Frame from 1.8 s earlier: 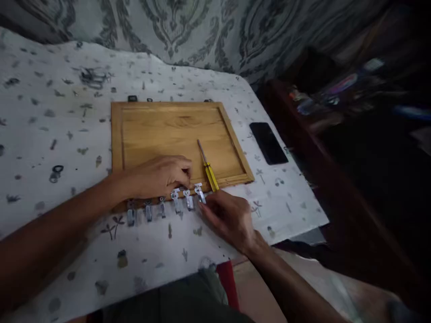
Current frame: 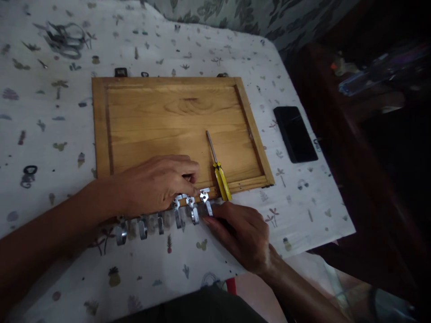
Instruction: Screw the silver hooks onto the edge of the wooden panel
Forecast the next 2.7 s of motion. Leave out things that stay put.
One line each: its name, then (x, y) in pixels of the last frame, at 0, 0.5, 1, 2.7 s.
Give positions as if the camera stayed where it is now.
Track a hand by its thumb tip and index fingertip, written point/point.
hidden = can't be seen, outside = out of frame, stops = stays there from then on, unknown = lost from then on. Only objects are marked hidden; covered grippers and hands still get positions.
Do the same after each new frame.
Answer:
left hand: (196, 193)/(185, 207) (184, 183)/(187, 205) (184, 186)/(189, 204) (179, 187)/(196, 193)
right hand: (205, 215)/(209, 222) (205, 217)/(210, 227) (205, 219)/(210, 223) outside/(28, 71)

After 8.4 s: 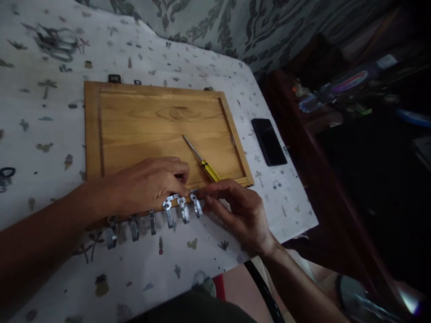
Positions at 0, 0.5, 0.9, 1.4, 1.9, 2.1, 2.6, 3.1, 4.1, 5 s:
yellow-handled screwdriver: (205, 165) (205, 165) (205, 165) (205, 165) (205, 165) (205, 165) (205, 165) (205, 165) (226, 161) (286, 205)
left hand: (176, 186)/(180, 204) (184, 193)/(180, 208) (187, 195)/(176, 208) (186, 193)/(174, 208) (183, 190)/(175, 208) (182, 190)/(177, 207) (176, 190)/(175, 206) (174, 188)/(175, 206) (177, 184)/(182, 202) (170, 185)/(181, 203)
right hand: (206, 198)/(203, 193) (205, 198)/(197, 199) (203, 195)/(193, 193) (201, 198)/(190, 195) (201, 198)/(190, 196) (201, 199)/(191, 197) (200, 201)/(190, 198) (204, 204)/(199, 188) (242, 168)/(239, 162) (289, 208)/(299, 187)

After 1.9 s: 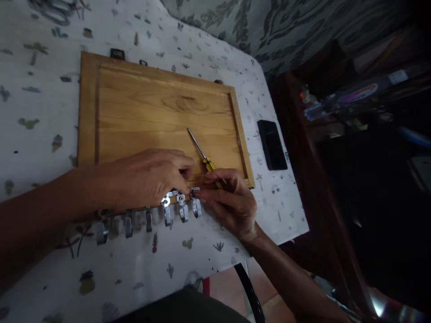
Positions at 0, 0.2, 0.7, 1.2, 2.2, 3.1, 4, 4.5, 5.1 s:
yellow-handled screwdriver: (207, 163) (207, 163) (207, 163) (207, 163) (233, 159) (308, 216) (269, 212) (263, 211) (262, 216)
left hand: (184, 186)/(173, 205) (183, 186)/(175, 204) (176, 186)/(174, 203) (175, 184)/(174, 202) (178, 180)/(181, 199) (171, 180)/(180, 200) (172, 182)/(184, 200) stops
right hand: (202, 197)/(192, 194) (202, 198)/(193, 195) (200, 199)/(191, 195) (204, 203)/(204, 187) (249, 169)/(248, 162) (311, 219)/(324, 196) (269, 220)/(282, 195) (258, 221)/(271, 195) (254, 223)/(266, 200)

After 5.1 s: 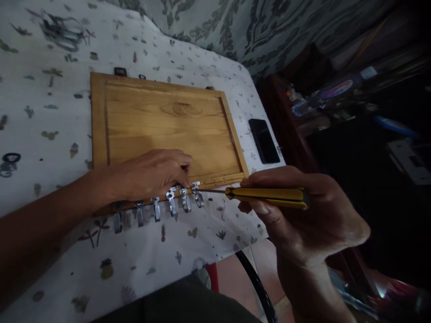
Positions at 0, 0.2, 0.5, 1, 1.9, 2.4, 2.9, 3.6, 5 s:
yellow-handled screwdriver: (249, 194) (243, 191) (236, 177) (248, 180) (265, 196) (259, 194) (262, 200) (254, 203) (215, 208)
right hand: (244, 201)/(252, 181) (228, 200)/(243, 181) (205, 187)/(228, 177) (259, 177)/(247, 162) (254, 186)/(263, 178) (248, 185)/(263, 179) (258, 188)/(264, 178) (257, 194)/(255, 170) (195, 202)/(199, 215)

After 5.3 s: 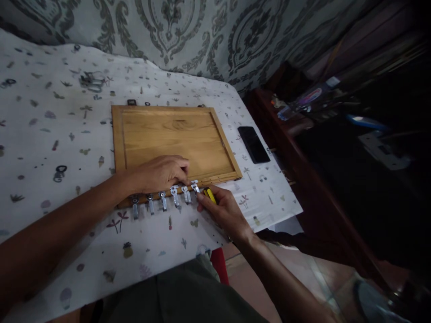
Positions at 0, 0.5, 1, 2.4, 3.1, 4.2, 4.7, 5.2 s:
yellow-handled screwdriver: (211, 196) (211, 194) (210, 195) (252, 181) (234, 178) (229, 166) (230, 167) (226, 167)
right hand: (195, 193)/(200, 208) (194, 193)/(201, 208) (196, 193)/(201, 207) (273, 171)/(254, 163) (251, 172)/(241, 170) (226, 163)/(217, 152) (244, 161)/(226, 144) (244, 161)/(232, 141)

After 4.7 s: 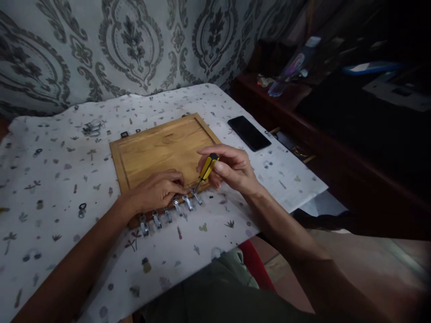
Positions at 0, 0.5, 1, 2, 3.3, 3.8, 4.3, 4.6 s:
yellow-handled screwdriver: (205, 171) (204, 172) (202, 174) (204, 172) (189, 174) (201, 170) stops
right hand: (214, 163)/(198, 152) (216, 163)/(203, 148) (210, 169)/(200, 154) (209, 172)/(212, 162) (200, 176)/(192, 153) (206, 164)/(209, 154) (204, 168)/(208, 157) (206, 169)/(210, 158)

